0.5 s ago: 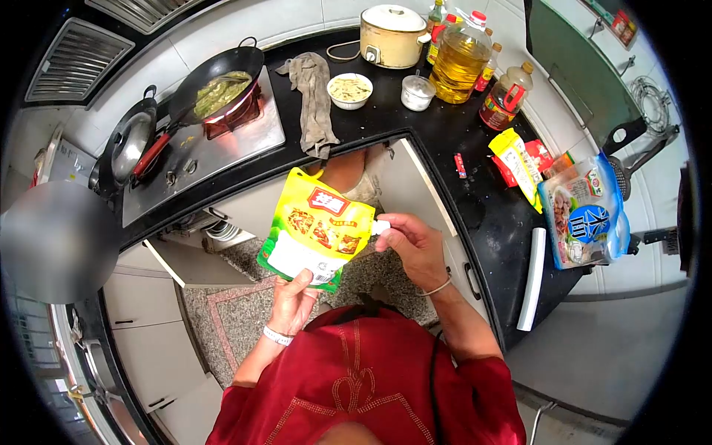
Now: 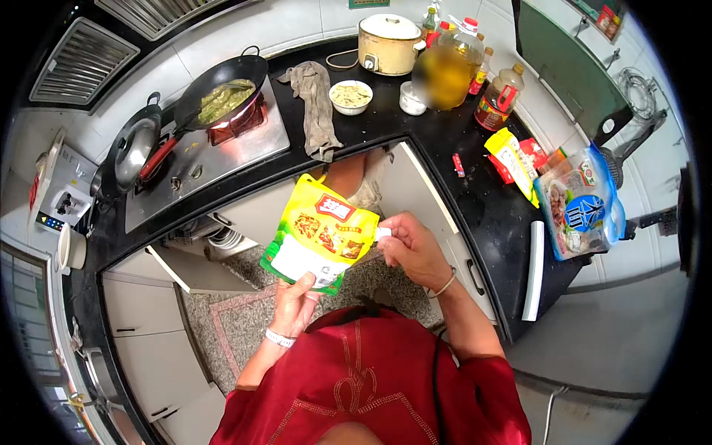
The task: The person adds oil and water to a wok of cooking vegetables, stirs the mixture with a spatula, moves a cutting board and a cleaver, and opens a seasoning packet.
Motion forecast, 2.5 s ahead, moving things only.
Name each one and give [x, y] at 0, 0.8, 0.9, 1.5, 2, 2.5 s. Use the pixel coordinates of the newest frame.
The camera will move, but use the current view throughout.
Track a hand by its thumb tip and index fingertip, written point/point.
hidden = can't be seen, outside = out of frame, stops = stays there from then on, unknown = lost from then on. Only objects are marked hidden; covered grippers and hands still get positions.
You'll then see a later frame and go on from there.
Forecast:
yellow and green seasoning pouch: [319, 236] [328, 235] [335, 236] [383, 214] [529, 201] [538, 201]
left hand: [312, 276]/[304, 250] [316, 276]/[313, 250] [319, 274]/[318, 249] [361, 246]/[361, 221] [398, 240]/[397, 222] [334, 275]/[332, 267]
right hand: [391, 222]/[377, 236] [387, 244]/[395, 242] [389, 248]/[397, 240] [419, 237]/[414, 237] [537, 211]/[533, 210] [551, 206]/[549, 212]

